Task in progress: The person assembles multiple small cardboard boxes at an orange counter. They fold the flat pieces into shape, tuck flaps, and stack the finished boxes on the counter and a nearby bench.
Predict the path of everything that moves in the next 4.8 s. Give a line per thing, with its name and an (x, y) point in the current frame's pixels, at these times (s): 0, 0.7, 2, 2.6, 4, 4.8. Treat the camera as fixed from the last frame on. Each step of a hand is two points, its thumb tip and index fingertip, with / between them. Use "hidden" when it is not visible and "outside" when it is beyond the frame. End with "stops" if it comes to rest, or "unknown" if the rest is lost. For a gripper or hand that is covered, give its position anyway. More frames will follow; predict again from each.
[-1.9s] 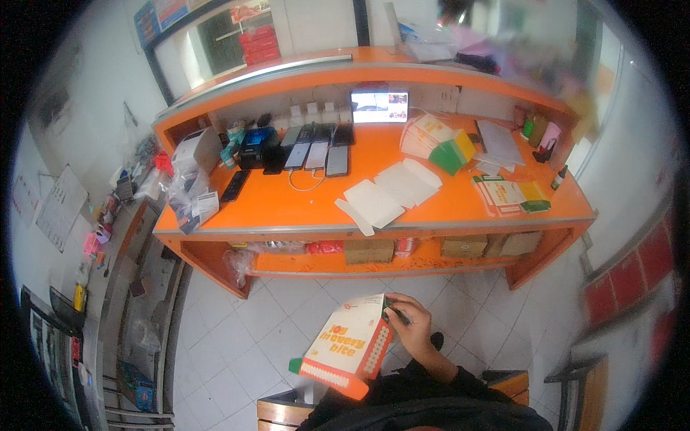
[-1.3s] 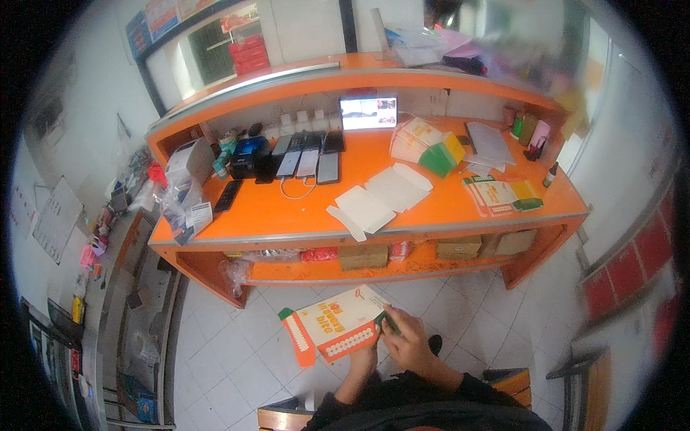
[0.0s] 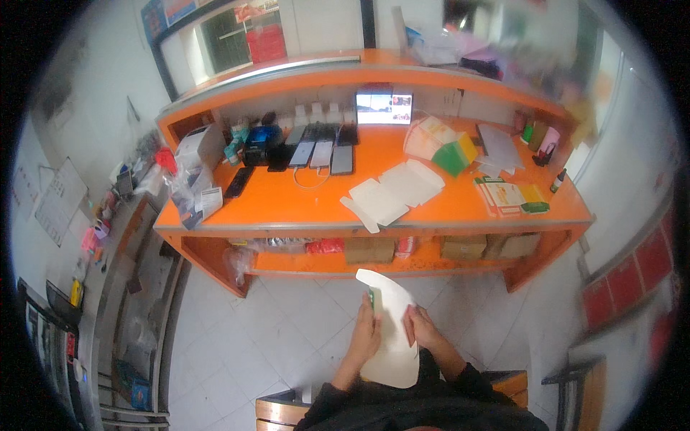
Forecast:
printed cardboard food box: (389, 329) (378, 343) (326, 222) (304, 151) (213, 151) (222, 146)
left hand: (371, 315)/(363, 296) (374, 316)/(366, 294) (347, 220)/(350, 214) (339, 197)/(335, 180) (264, 168)/(264, 163) (261, 167)/(262, 168)
right hand: (412, 302)/(398, 303) (387, 308)/(389, 289) (367, 225)/(370, 216) (359, 191)/(362, 188) (278, 163)/(282, 159) (268, 169)/(271, 165)

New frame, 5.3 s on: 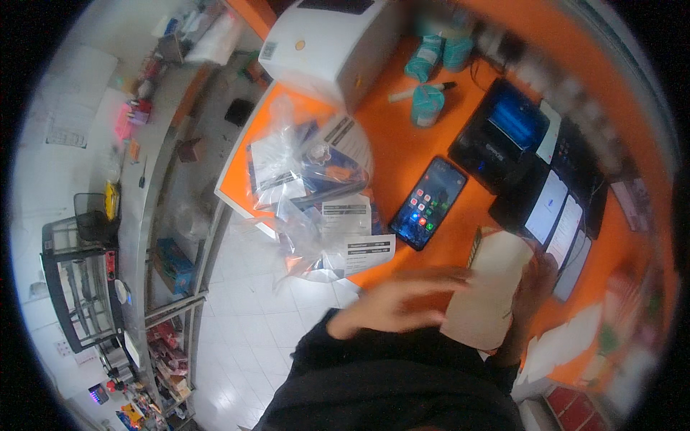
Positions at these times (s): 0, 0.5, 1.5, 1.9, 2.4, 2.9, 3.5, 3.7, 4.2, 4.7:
printed cardboard food box: (487, 291) (518, 310) (518, 310) (518, 310) (518, 310) (518, 310) (518, 310) (518, 310) (537, 304) (524, 345)
large plastic takeaway bag with receipt: (308, 159) (313, 158) (301, 158) (131, 166) hidden hidden hidden hidden hidden hidden
small plastic takeaway bag with receipt: (332, 239) (332, 239) (332, 239) (332, 239) (332, 239) (332, 239) (332, 231) (337, 222) (329, 159) (327, 181)
left hand: (436, 309)/(452, 277) (265, 166)/(256, 154) (263, 146)/(251, 133) unknown
right hand: (530, 269)/(540, 253) (569, 310)/(582, 299) (331, 226)/(331, 177) (311, 201)/(363, 72) unknown

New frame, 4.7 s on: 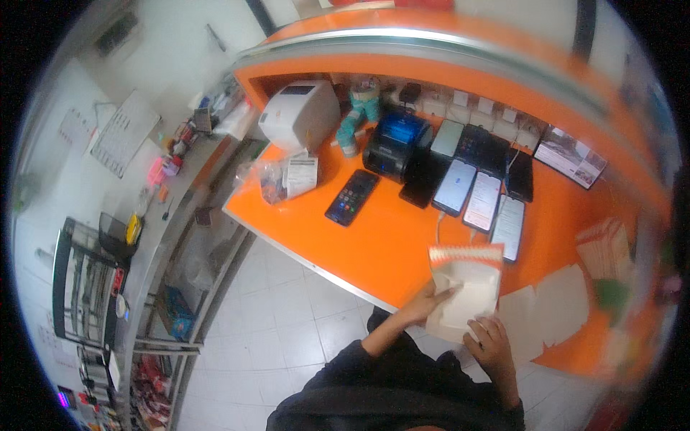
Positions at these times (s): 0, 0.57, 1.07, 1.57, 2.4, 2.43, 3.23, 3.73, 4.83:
printed cardboard food box: (465, 293) (519, 353) (499, 390) (542, 364) (617, 270) (615, 274) (586, 263) (610, 261) (612, 264)
printed cardboard food box: (544, 310) (544, 310) (544, 310) (544, 310) (544, 310) (544, 310) (544, 310) (547, 307) (585, 376)
stack of folded cardboard boxes: (607, 269) (607, 269) (607, 269) (607, 269) (607, 269) (607, 269) (585, 257) (610, 254) (608, 254)
left hand: (453, 288)/(454, 274) (507, 363)/(506, 326) (497, 346)/(493, 340) (518, 307)/(519, 309) (627, 245)/(621, 232) (625, 237)/(618, 229) (584, 254)/(587, 234) (541, 326)/(550, 299) (560, 351)/(565, 342)
right hand: (468, 342)/(465, 336) (525, 338)/(538, 321) (534, 366)/(518, 342) (553, 383)/(571, 341) (615, 310)/(631, 283) (615, 305)/(629, 278) (590, 264)/(601, 248) (612, 274)/(621, 266) (570, 352)/(585, 326)

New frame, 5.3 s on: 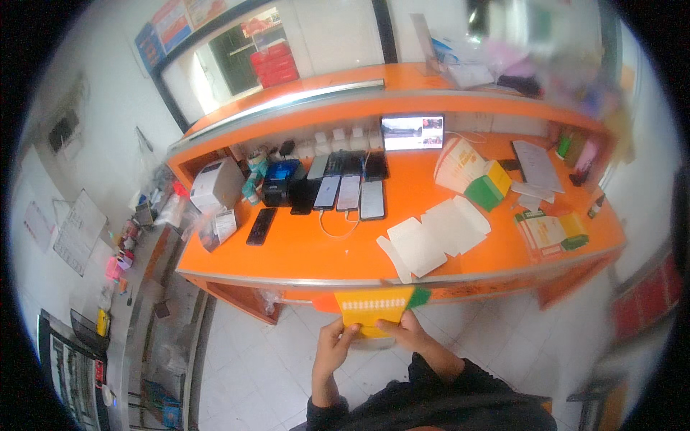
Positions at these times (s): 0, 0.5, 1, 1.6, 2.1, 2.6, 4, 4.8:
printed cardboard food box: (372, 310) (372, 378) (403, 369) (364, 350) (286, 400) (270, 418) (279, 428) (288, 415)
left hand: (354, 323)/(355, 315) (368, 336)/(376, 336) (424, 361)/(408, 325) (378, 347)/(368, 336) (303, 389)/(300, 385) (288, 411)/(282, 410) (295, 399)/(284, 394) (338, 386)/(279, 385)
right hand: (376, 317)/(373, 299) (412, 373)/(405, 337) (419, 352)/(414, 340) (390, 339)/(393, 331) (320, 368)/(315, 357) (296, 381)/(293, 370) (323, 425)/(305, 407) (318, 384)/(310, 354)

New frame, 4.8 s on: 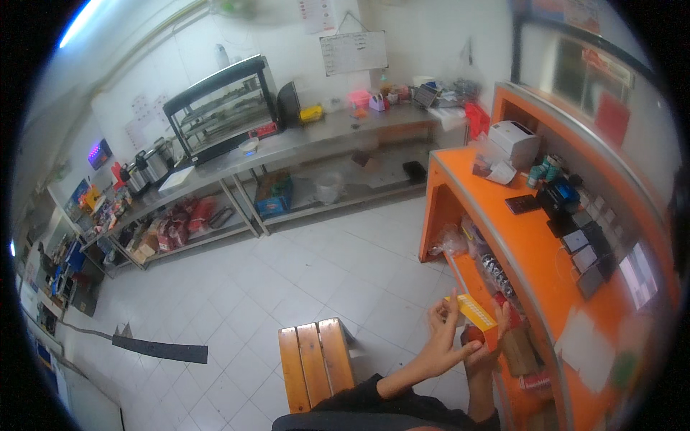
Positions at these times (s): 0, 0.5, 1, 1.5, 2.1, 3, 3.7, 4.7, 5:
printed cardboard food box: (473, 317) (457, 327) (451, 306) (508, 315) (561, 372) (523, 421) (541, 413) (539, 403) (494, 371)
left hand: (480, 345)/(452, 294) (460, 319)/(456, 300) (463, 329)/(455, 316) (481, 326)/(478, 313) (500, 382)/(523, 361) (510, 381)/(516, 374) (515, 381)/(518, 377) (502, 403)/(517, 379) (497, 359)/(505, 356)
right hand: (467, 328)/(500, 305) (476, 335)/(481, 323) (474, 328)/(478, 321) (457, 372)/(481, 356) (510, 385)/(517, 377) (506, 401)/(509, 401) (514, 397)/(516, 397) (507, 401)/(512, 392) (477, 394)/(501, 383)

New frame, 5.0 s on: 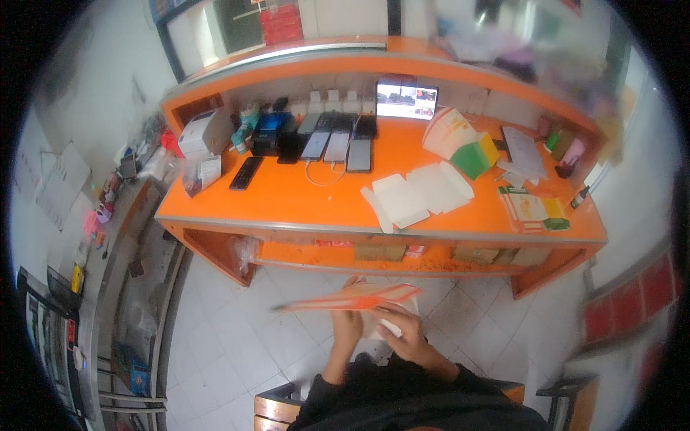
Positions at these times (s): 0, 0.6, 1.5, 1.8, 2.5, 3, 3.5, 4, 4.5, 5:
printed cardboard food box: (367, 304) (344, 304) (320, 325) (314, 320) (358, 302) (388, 317) (386, 315) (395, 325) (400, 320) (387, 325)
left hand: (356, 295)/(359, 283) (365, 303)/(359, 296) (365, 309)/(357, 299) (361, 310)/(354, 294) (329, 302)/(319, 290) (369, 303)/(346, 281) (377, 306)/(379, 282) (381, 304)/(373, 290) (385, 302)/(382, 288) (364, 288)/(352, 277)
right hand: (380, 331)/(383, 304) (373, 318)/(380, 283) (373, 308)/(375, 298) (372, 325)/(374, 309) (393, 319)/(395, 290) (412, 287)/(418, 275) (413, 273)/(420, 249) (399, 283)/(396, 268) (394, 294)/(393, 283) (387, 318)/(400, 286)

